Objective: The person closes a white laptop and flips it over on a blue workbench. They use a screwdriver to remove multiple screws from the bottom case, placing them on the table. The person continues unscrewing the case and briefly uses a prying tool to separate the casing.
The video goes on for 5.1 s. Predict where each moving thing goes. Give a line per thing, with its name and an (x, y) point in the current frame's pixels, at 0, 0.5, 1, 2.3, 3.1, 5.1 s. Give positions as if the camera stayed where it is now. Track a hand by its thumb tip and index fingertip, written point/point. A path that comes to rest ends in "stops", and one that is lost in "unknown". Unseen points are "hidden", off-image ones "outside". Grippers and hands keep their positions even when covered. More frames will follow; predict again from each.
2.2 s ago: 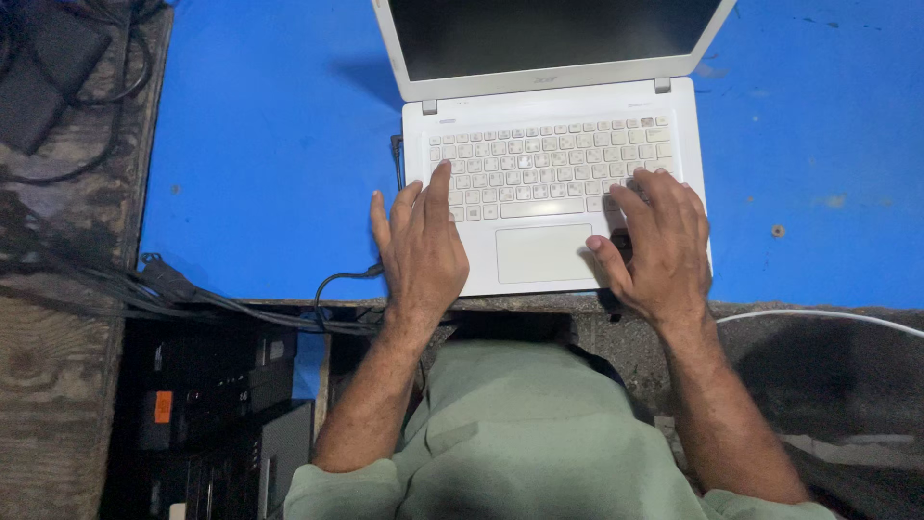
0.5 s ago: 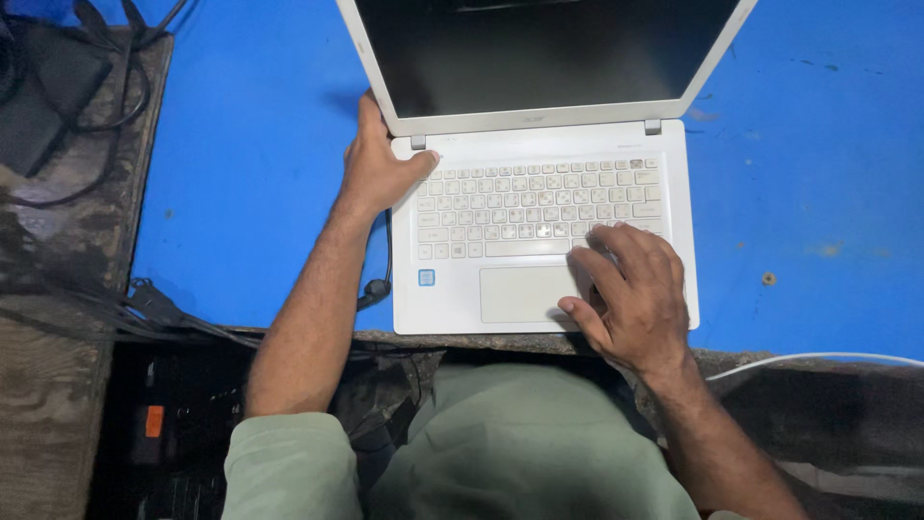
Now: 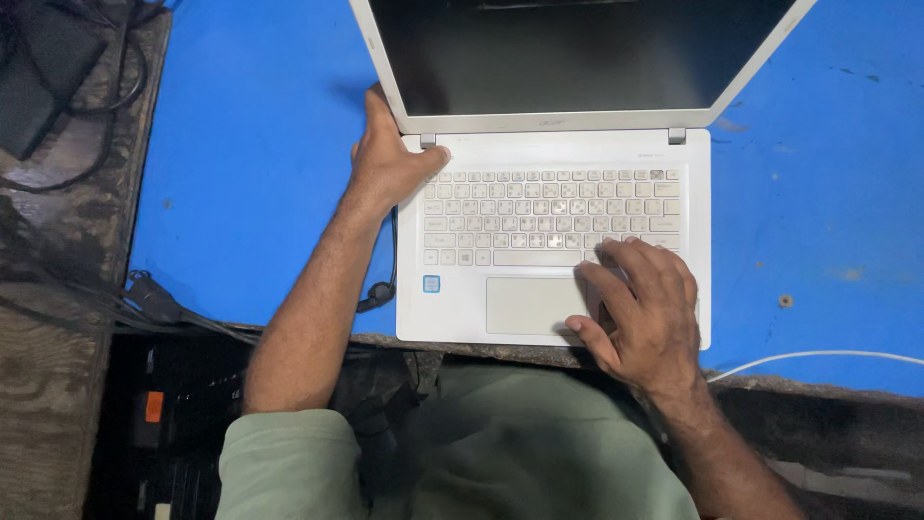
left hand: (439, 150)/(394, 90) (442, 152)/(402, 93) (427, 128)/(419, 106) (357, 126)/(352, 101) (396, 167)/(400, 163) outside
right hand: (564, 319)/(588, 269) (564, 320)/(590, 270) (568, 317)/(592, 268) (687, 283)/(730, 220) (633, 315)/(673, 265) (615, 319)/(673, 266)

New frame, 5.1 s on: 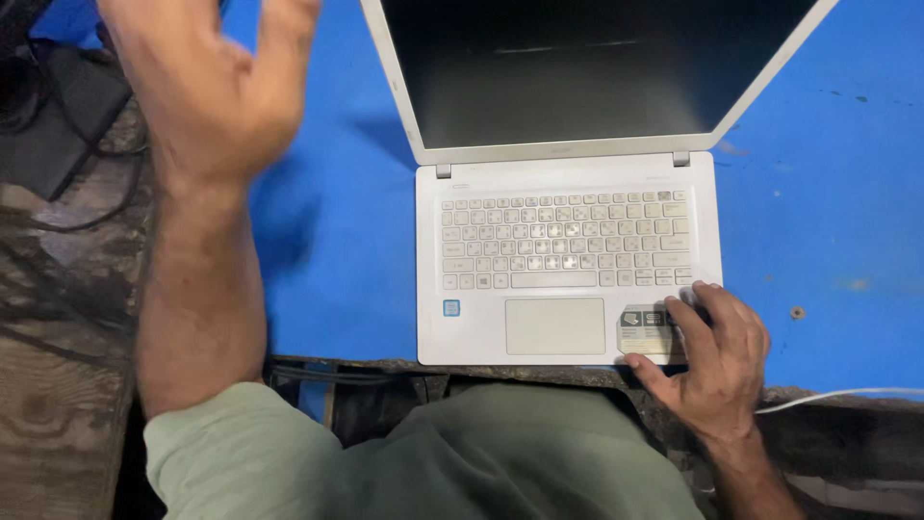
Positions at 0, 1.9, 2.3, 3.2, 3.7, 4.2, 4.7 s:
white laptop: (563, 188) (611, 223) (538, 208) (583, 322) hidden hidden hidden
left hand: (309, 68)/(282, 46) (438, 170)/(406, 129) (462, 169)/(447, 143) (624, 404)/(618, 373) outside outside outside
right hand: (623, 356)/(674, 301) outside outside outside outside outside outside

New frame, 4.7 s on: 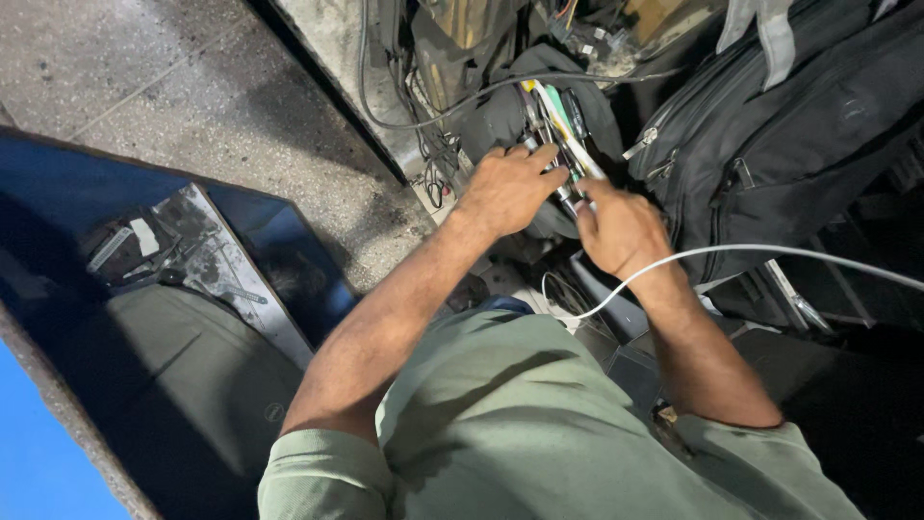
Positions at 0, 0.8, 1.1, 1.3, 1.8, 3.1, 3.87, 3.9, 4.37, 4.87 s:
green-handled screwdriver: hidden hidden hidden hidden hidden hidden hidden hidden (449, 216) (312, 477)
black-handled screwdriver: hidden hidden hidden hidden hidden hidden (545, 220) (542, 225) (527, 340) (414, 404)
dark tool pouch: (546, 142) (541, 155) (546, 146) (549, 143) (554, 149) (550, 160) (520, 190) (520, 194) (433, 297) hidden
left hand: (540, 193)/(559, 177) (526, 166)/(532, 157) (528, 178)/(536, 168) (530, 188)/(536, 174) (527, 136)/(530, 123) (561, 115)/(551, 111) (530, 142)/(516, 135) (529, 149)/(512, 141) (440, 218)/(436, 221) unknown
right hand: (581, 211)/(581, 183) (560, 209)/(572, 212) (563, 204)/(574, 207) (565, 195)/(577, 190) (561, 198)/(568, 182) (553, 185)/(554, 170) (532, 228)/(538, 219) (528, 235)/(534, 225) (529, 358)/(511, 338) (389, 406)/(372, 394)

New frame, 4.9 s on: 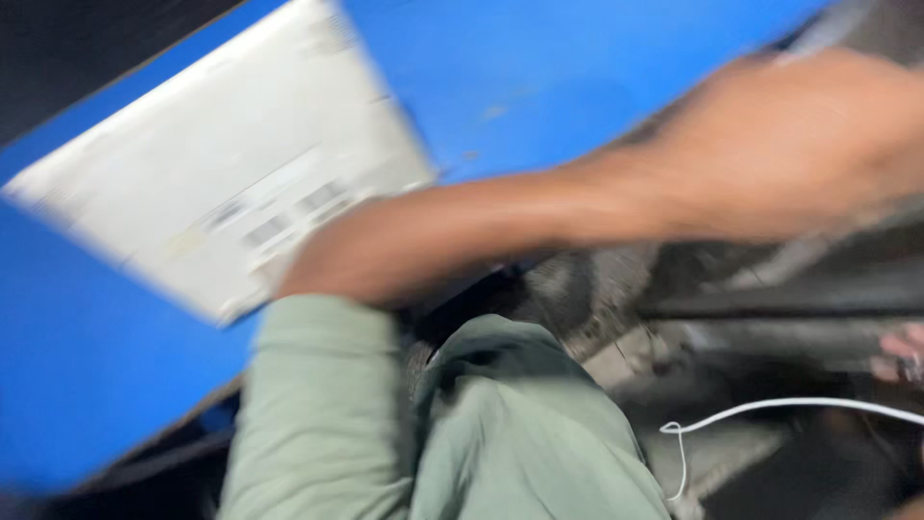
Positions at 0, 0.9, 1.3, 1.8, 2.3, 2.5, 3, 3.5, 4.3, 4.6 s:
white laptop: (231, 159) (317, 175) (308, 194) (298, 183) (228, 222) stops
green-handled screwdriver: (822, 314) outside stops
black-handled screwdriver: (910, 368) (471, 69) (449, 64) (480, 201) (481, 214) (459, 219) (433, 250) (431, 238) (457, 235) (440, 211)
right hand: (889, 344)/(884, 324) (431, 81)/(474, 69) (431, 90)/(441, 62) (486, 196)/(498, 171) (461, 221)/(484, 187) (448, 232)/(452, 203) (432, 272)/(406, 236) (415, 264)/(406, 225) (446, 246)/(422, 198) (442, 215)/(426, 158)

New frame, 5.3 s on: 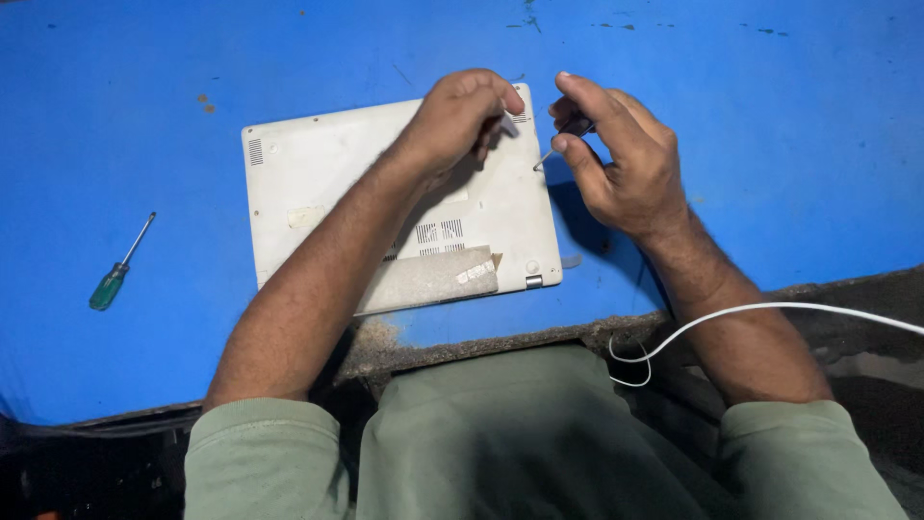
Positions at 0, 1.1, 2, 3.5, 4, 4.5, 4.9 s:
black-handled screwdriver: (563, 140) (555, 154) (553, 152) (528, 44) (534, 52) (522, 63) (523, 46)
left hand: (500, 95)/(517, 106) (545, 183)/(537, 180) (549, 188)/(532, 174) (505, 87)/(507, 78) (515, 89)/(510, 94) (521, 93)/(513, 90) (525, 74)/(519, 80)
right hand: (556, 135)/(566, 76) (550, 162)/(551, 122) (549, 178)/(551, 141) (506, 59)/outside (493, 61)/(532, 26) (521, 61)/(512, 38) (529, 38)/(511, 22)

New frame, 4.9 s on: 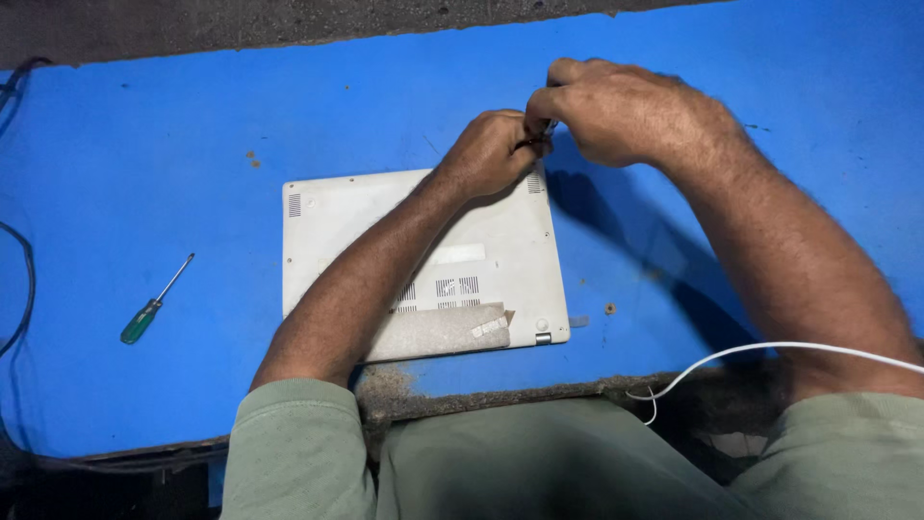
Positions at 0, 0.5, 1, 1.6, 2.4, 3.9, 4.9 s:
black-handled screwdriver: (547, 129) (541, 117) (551, 110) (557, 120) (546, 113) (493, 131) (410, 140)
left hand: (547, 151)/(540, 156) (544, 150)/(535, 147) (548, 152)/(527, 149) (533, 159)/(536, 138) (537, 150)/(530, 146) (337, 149)/(348, 157) (402, 168)/(405, 162)
right hand: (555, 122)/(540, 109) (539, 128)/(534, 101) (545, 110)/(541, 77) (576, 118)/(552, 86) (548, 122)/(541, 72) (491, 131)/(480, 86) (387, 143)/(386, 113)

